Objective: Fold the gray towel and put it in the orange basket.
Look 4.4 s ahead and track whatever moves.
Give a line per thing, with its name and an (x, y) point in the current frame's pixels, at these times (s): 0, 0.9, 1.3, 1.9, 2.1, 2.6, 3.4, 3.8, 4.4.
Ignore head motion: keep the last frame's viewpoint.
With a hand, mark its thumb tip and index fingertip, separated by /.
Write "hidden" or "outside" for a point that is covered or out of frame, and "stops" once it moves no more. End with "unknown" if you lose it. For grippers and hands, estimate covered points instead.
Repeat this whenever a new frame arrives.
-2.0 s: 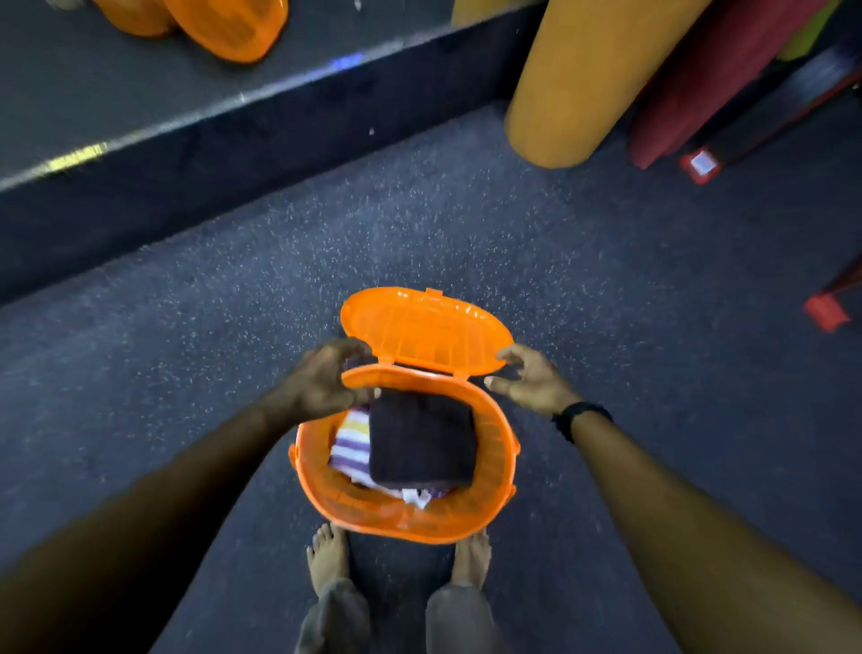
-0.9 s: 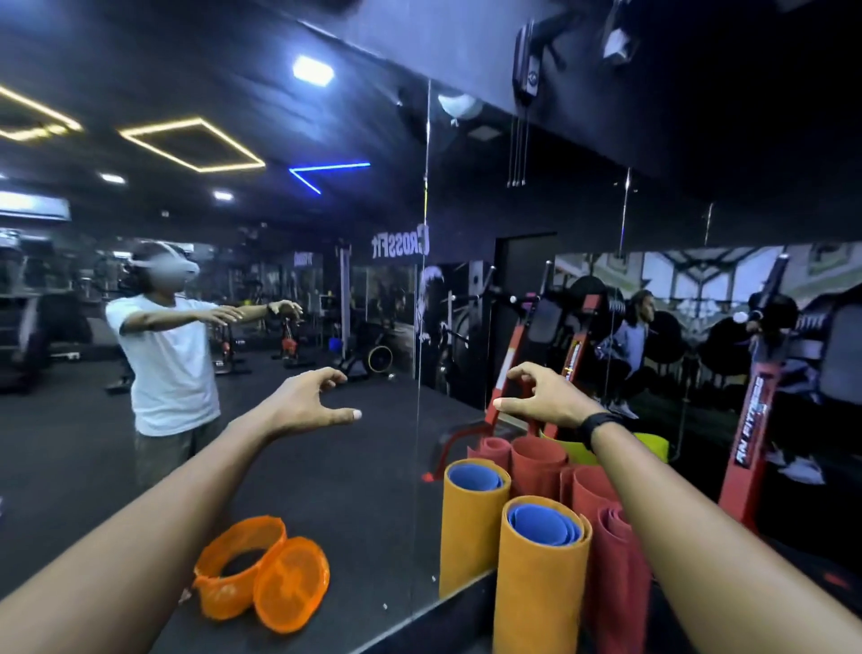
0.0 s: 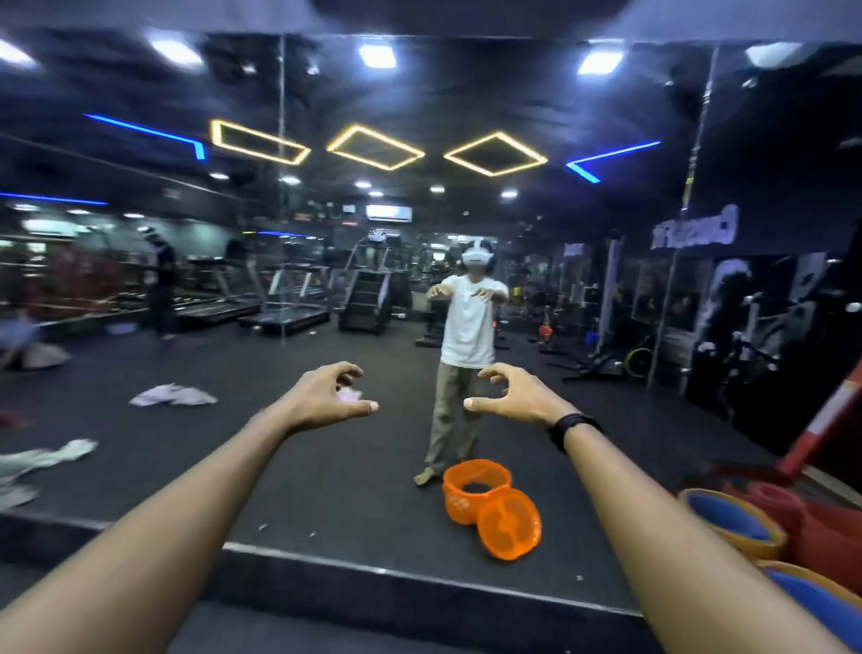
left hand: (376, 409)/(363, 377) outside outside outside outside unknown
right hand: (464, 406)/(480, 378) outside/(12, 442) outside outside outside outside unknown

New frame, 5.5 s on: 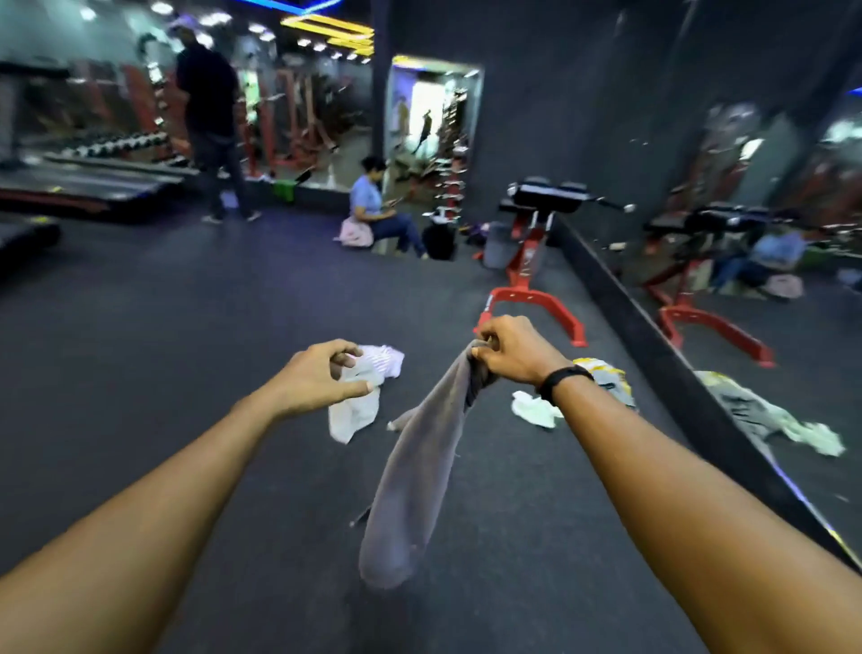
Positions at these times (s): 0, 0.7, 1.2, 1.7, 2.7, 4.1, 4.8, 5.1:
left hand: (379, 384)/(372, 355) outside unknown

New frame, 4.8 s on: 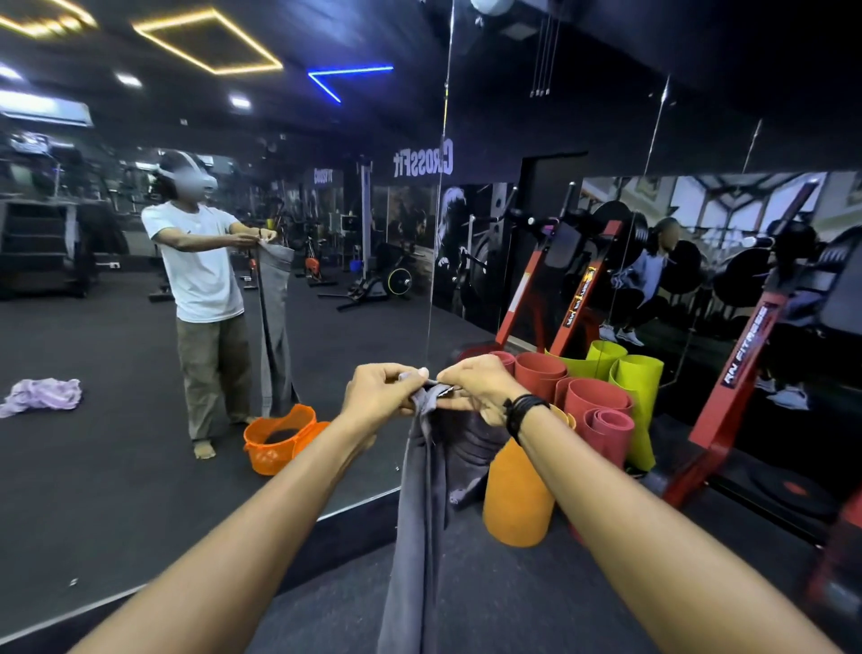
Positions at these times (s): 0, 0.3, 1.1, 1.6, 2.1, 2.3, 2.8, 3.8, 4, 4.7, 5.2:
gray towel with elephant patch: (428, 506) (423, 508) (400, 508) (436, 504) (450, 519) (435, 518) (434, 461) (414, 521) (412, 512) (423, 513) (422, 493)
left hand: (427, 375)/(428, 382) (450, 415)/(433, 389) (351, 362)/(349, 353) (367, 388)/(368, 374) (376, 372)/(371, 372) (379, 363)/(372, 354) (385, 310)/(375, 303) (388, 390)/(380, 380) (378, 379)/(370, 370) (375, 382)/(364, 375) (375, 410)/(368, 372)
right hand: (438, 383)/(440, 380) (436, 381)/(436, 381) (480, 382)/(515, 388) (481, 352)/(497, 361) (504, 371)/(523, 375) (506, 380)/(525, 369) (505, 325)/(506, 307) (494, 397)/(483, 384) (492, 383)/(489, 375) (508, 372)/(503, 365) (491, 395)/(497, 366)

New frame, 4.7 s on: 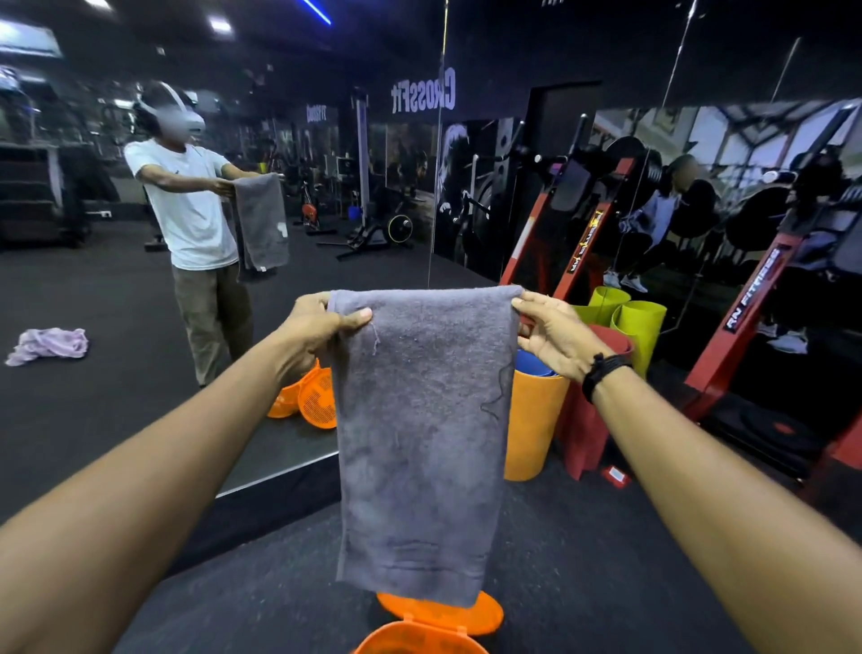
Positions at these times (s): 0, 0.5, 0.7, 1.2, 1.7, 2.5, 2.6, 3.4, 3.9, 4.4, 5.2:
gray towel with elephant patch: (420, 442) (419, 423) (416, 423) (418, 410) (421, 417) (425, 391) (429, 397) (414, 411) (425, 378) (446, 361) (482, 544)
left hand: (371, 316)/(358, 309) (371, 343)/(363, 306) (368, 336)/(364, 323) (375, 285)/(370, 275) (375, 312)/(368, 326) (383, 364)/(378, 319) (386, 369)/(382, 325) (375, 353)/(361, 345) (354, 318)/(349, 321) (351, 339)/(339, 332) (382, 504)/(370, 492)
right hand: (508, 305)/(503, 298) (489, 328)/(496, 300) (492, 326)/(495, 314) (505, 286)/(511, 284) (469, 327)/(467, 333) (494, 355)/(498, 306) (494, 351)/(500, 301) (480, 385)/(475, 363) (484, 337)/(482, 314) (471, 302)/(476, 291) (482, 504)/(495, 490)

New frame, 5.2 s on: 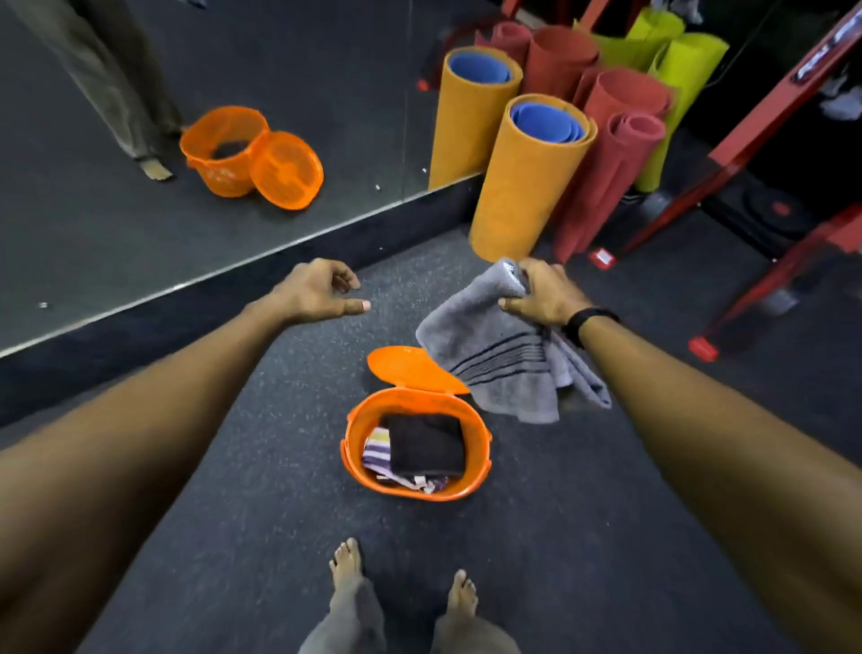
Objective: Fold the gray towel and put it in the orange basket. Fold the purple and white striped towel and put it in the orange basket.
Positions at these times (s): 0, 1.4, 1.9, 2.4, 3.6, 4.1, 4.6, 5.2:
gray towel with elephant patch: (498, 348) (406, 448) (408, 444) (408, 444) hidden hidden hidden hidden
left hand: (372, 308)/(355, 292) (393, 477)/(394, 428) (389, 454)/(395, 413) (408, 268)/(386, 222) unknown
right hand: (499, 304)/(516, 287) (417, 479)/(419, 428) unknown

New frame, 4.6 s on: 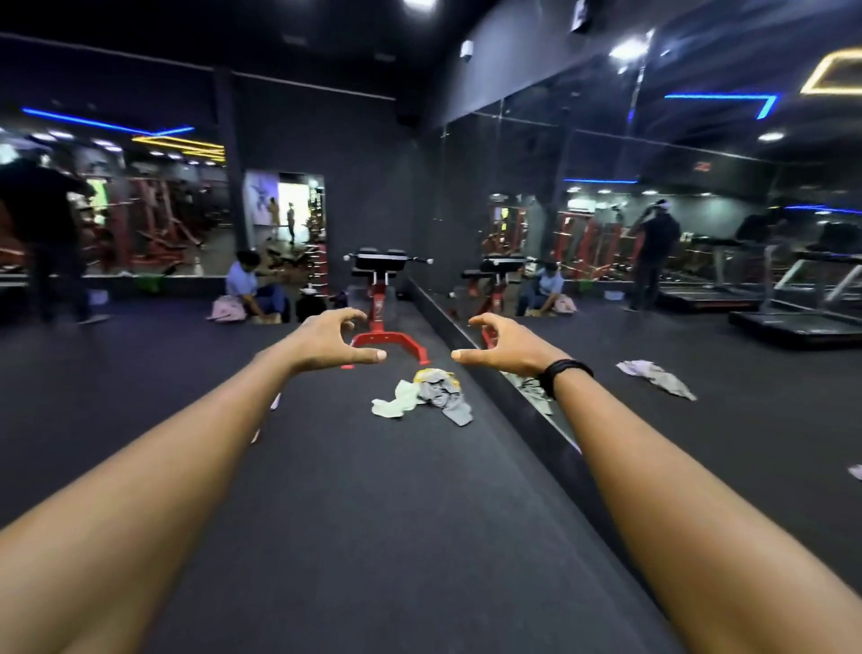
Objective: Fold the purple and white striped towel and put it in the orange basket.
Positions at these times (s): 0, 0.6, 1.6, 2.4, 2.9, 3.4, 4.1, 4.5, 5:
left hand: (387, 356)/(368, 318) (277, 321)/(252, 303) outside outside outside outside outside unknown
right hand: (453, 358)/(470, 324) (336, 319)/(341, 301) (71, 351)/(71, 338) outside outside outside outside outside unknown

